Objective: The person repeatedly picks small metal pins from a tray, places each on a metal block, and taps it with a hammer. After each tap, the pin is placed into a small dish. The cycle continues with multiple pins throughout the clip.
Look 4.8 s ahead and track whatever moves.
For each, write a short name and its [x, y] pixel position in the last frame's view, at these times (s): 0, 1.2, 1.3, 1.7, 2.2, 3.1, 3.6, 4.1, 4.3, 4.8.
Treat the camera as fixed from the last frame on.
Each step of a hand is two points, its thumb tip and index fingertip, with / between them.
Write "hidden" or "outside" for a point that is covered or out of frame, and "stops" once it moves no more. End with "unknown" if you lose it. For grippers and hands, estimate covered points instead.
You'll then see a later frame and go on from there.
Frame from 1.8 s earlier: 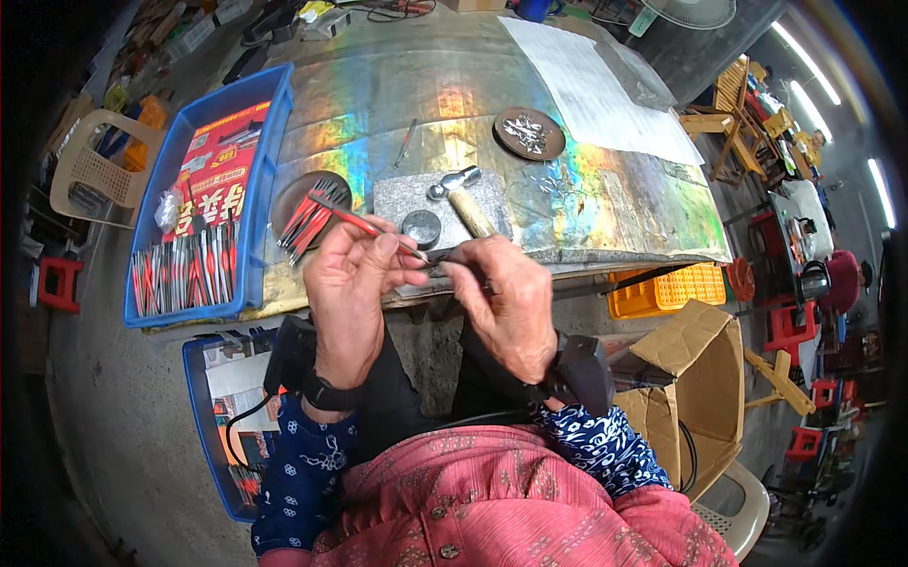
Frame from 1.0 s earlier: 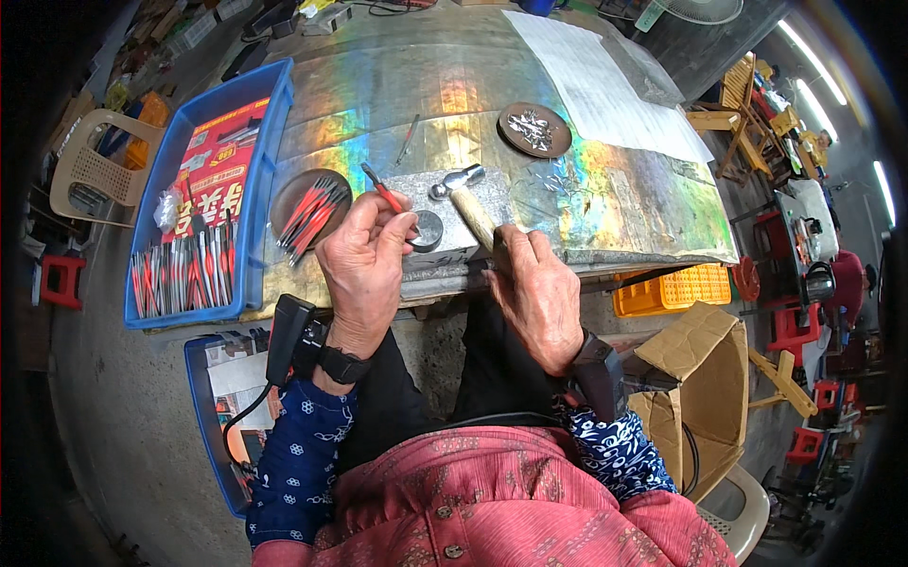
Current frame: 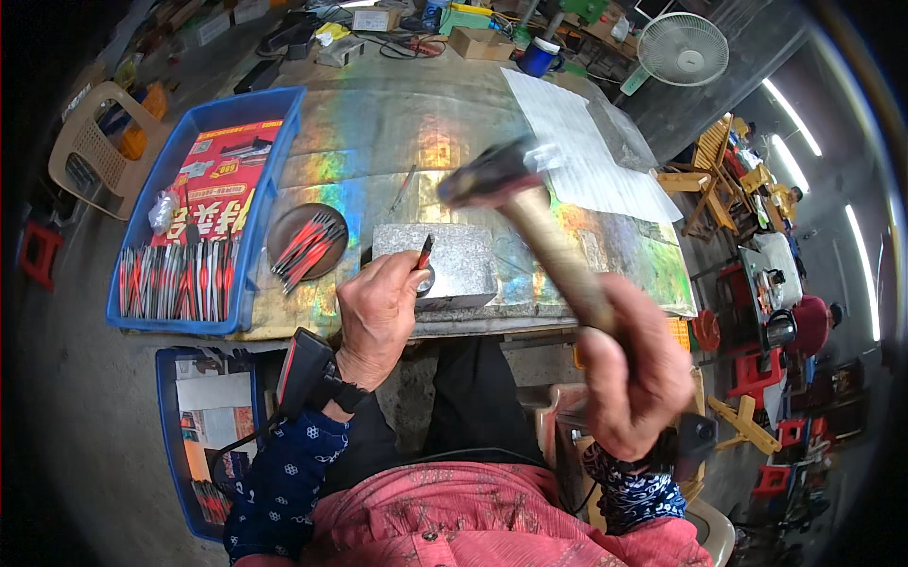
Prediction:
ball-peen hammer with wooden handle: [550, 248] [510, 266] [505, 271] [473, 270] [465, 271] [464, 271] [463, 270] [469, 278] stops
slim red-handled metal tool: [423, 261] [390, 231] [369, 228] [308, 242] hidden hidden hidden hidden hidden hidden
left hand: [420, 270]/[415, 257] [405, 246]/[405, 238] [387, 237]/[392, 234] [328, 251]/[330, 242] [294, 265]/[295, 260] [226, 257]/[219, 245] [231, 231]/[223, 230] [200, 235]/[201, 239] [199, 245]/[199, 244] [192, 255]/[193, 251]
right hand: [580, 333]/[596, 280] [533, 307]/[539, 275] [523, 305]/[531, 273] [496, 315]/[496, 273] [481, 311]/[487, 276] [481, 312]/[489, 274] [475, 313]/[487, 276] [532, 284]/[537, 273] [541, 278]/[546, 270] [537, 269]/[541, 269]

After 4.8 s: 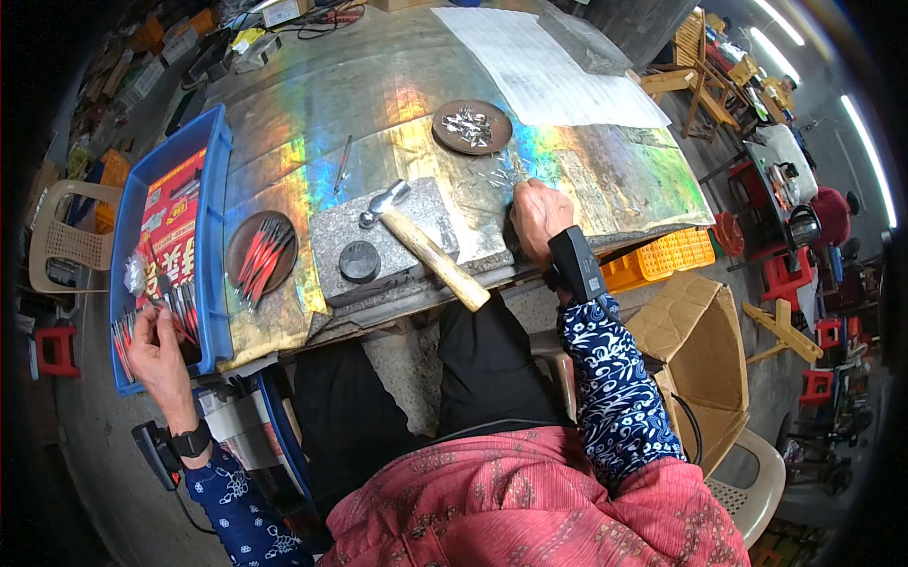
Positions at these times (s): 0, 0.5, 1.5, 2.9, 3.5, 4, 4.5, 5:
ball-peen hammer with wooden handle: [421, 244] [421, 244] [421, 244] [421, 244] [421, 244] [418, 237] [427, 231] [442, 240]
slim red-handled metal tool: [150, 305] [265, 255] [320, 269] [322, 300] [301, 248] [321, 234] [355, 243] [361, 241]
left hand: [164, 308]/[164, 303] [285, 259]/[292, 248] [338, 282]/[337, 263] [336, 307]/[346, 286] [319, 254]/[327, 241] [336, 245]/[340, 235] [361, 256]/[356, 242] [362, 252]/[357, 238]
right hand: [518, 206]/[522, 205] [520, 214]/[528, 204] [418, 303]/[403, 291] [393, 324]/[396, 317] [439, 279]/[439, 254] [446, 282]/[443, 237] [459, 268]/[451, 226] [491, 310]/[495, 257]

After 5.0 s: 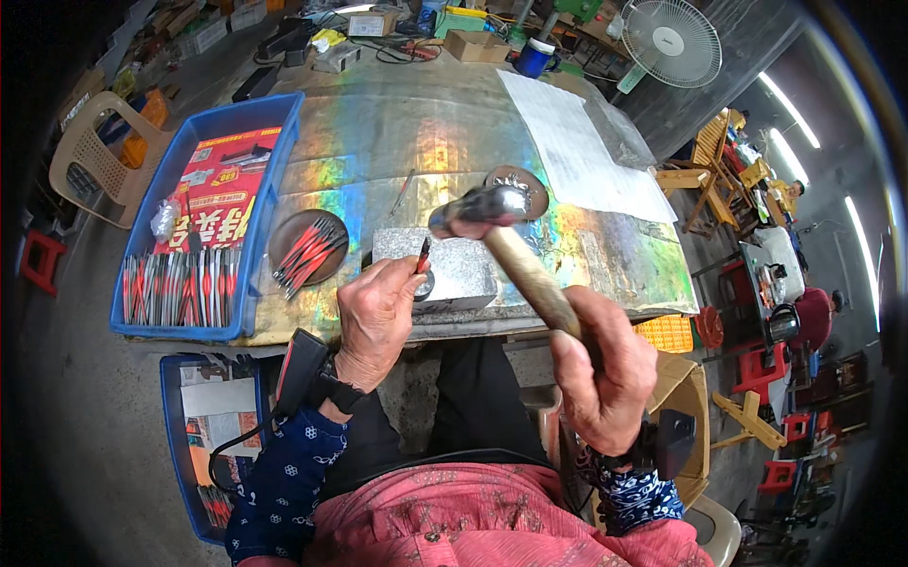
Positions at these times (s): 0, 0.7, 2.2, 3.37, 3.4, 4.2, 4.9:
ball-peen hammer with wooden handle: [531, 276] [512, 266] [464, 276] [465, 274] [466, 274] [470, 284] [470, 284]
left hand: [419, 273]/[418, 260] [419, 274]/[418, 261] [297, 269]/[296, 263] [226, 271]/[223, 242] [228, 272]/[225, 243] [216, 285]/[210, 282] [345, 250]/[340, 241]
right hand: [548, 335]/[562, 297] [559, 315]/[555, 263] [478, 317]/[487, 279] [481, 319]/[489, 279] [481, 319]/[489, 279] [543, 280]/[547, 271] [539, 272]/[541, 270]

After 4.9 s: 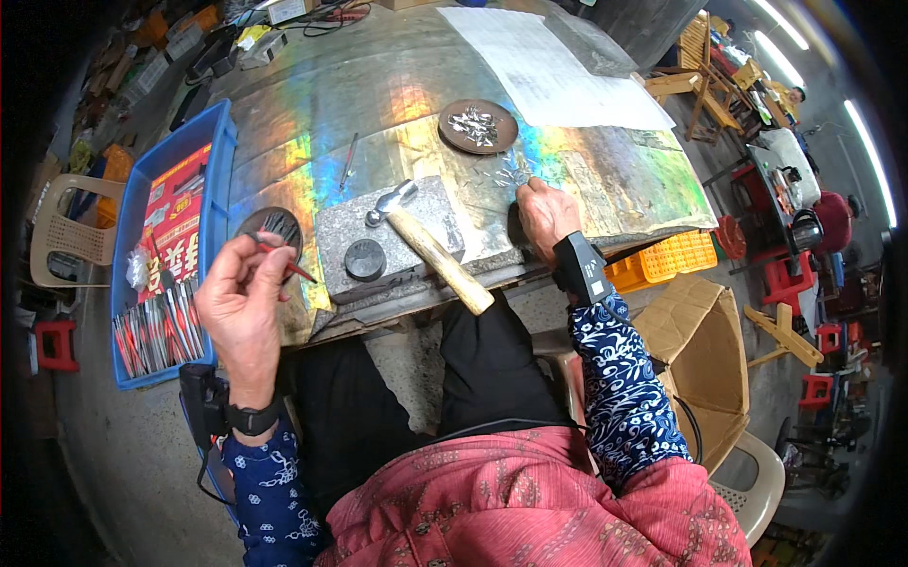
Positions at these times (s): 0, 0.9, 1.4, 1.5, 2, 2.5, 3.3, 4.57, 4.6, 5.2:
slim red-handled metal tool: [281, 259] [333, 247] [322, 266] [322, 272] [325, 287] [324, 289] [324, 282] [347, 240] [353, 243] [366, 238]
left hand: [281, 249]/[274, 242] [339, 260]/[334, 242] [347, 275]/[347, 258] [345, 279]/[348, 263] [338, 293]/[346, 275] [340, 298]/[347, 278] [342, 287]/[348, 274] [356, 250]/[354, 244] [358, 252]/[355, 245] [364, 251]/[362, 237]
right hand: [525, 208]/[527, 205] [511, 212]/[505, 192] [438, 290]/[429, 279] [424, 299]/[416, 286] [408, 312]/[401, 305] [400, 321]/[397, 306] [390, 303]/[397, 296] [460, 272]/[456, 231] [462, 270]/[459, 229] [485, 304]/[483, 252]

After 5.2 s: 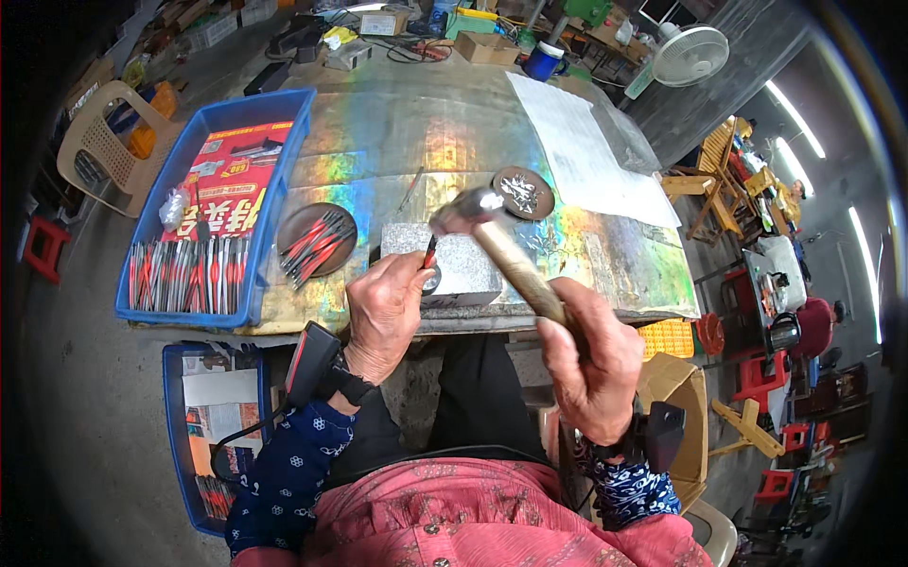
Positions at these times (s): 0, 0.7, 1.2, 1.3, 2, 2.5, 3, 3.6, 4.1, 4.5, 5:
ball-peen hammer with wooden handle: [519, 269] [519, 262] [529, 258] [537, 257] [488, 273] [471, 272] stops
slim red-handled metal tool: [428, 258] [432, 258] [430, 257] [431, 257] [325, 242] [300, 243] hidden hidden hidden hidden hidden
bunch of red-handled metal tools: [314, 247] [314, 247] [314, 247] [314, 247] [314, 247] [314, 247] [314, 247] [318, 239] [322, 234] [320, 213] [310, 217]
left hand: [424, 268]/[425, 256] [426, 269]/[425, 258] [425, 270]/[425, 258] [424, 269]/[424, 257] [340, 247]/[349, 244] [297, 259]/[298, 241] [302, 261]/[301, 255] [318, 242]/[316, 233] [332, 236]/[317, 227] [332, 217]/[316, 203] [330, 207]/[324, 199]
right hand: [538, 325]/[549, 287] [549, 316]/[546, 270] [555, 310]/[559, 269] [558, 309]/[560, 267] [506, 308]/[510, 272] [482, 314]/[491, 273] [482, 316]/[491, 274] [477, 315]/[490, 274] [480, 317]/[489, 274] stops

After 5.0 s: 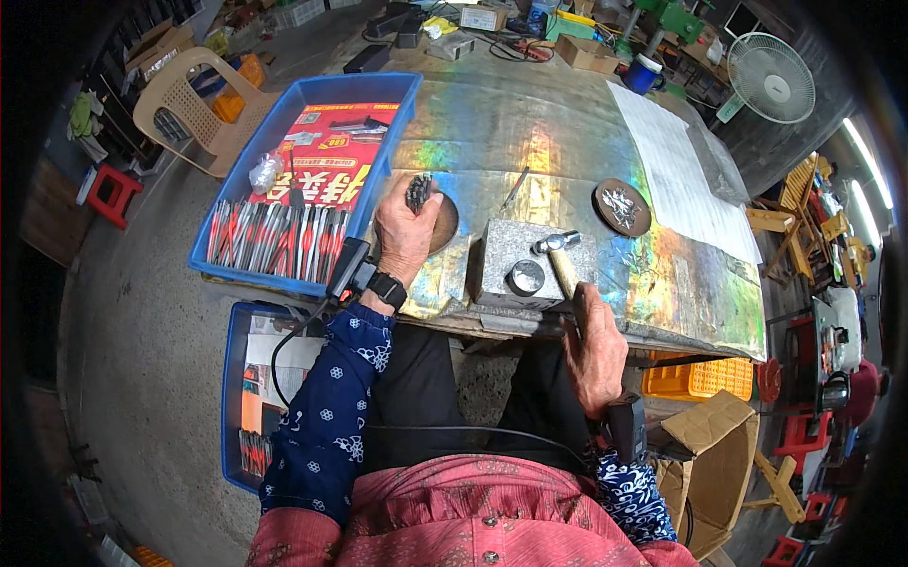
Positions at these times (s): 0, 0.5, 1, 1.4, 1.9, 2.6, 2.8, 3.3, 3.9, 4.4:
ball-peen hammer with wooden handle: [566, 276] [575, 271] [590, 261] stops
bunch of red-handled metal tools: [416, 200] [238, 267] [225, 405] [284, 456] [308, 462] hidden hidden hidden [305, 459] [314, 472]
left hand: [433, 193]/[428, 184] [283, 213]/[279, 214] [237, 393]/[233, 398] [294, 447]/[282, 445] [326, 460]/[307, 451] [321, 462]/[314, 445] [315, 455]/[313, 442] [317, 456]/[323, 447] [324, 470]/[317, 469] [317, 461]/[313, 442]
right hand: [569, 329]/[586, 282] [579, 312]/[596, 272] [588, 299]/[601, 266] [591, 289]/[601, 258] stops

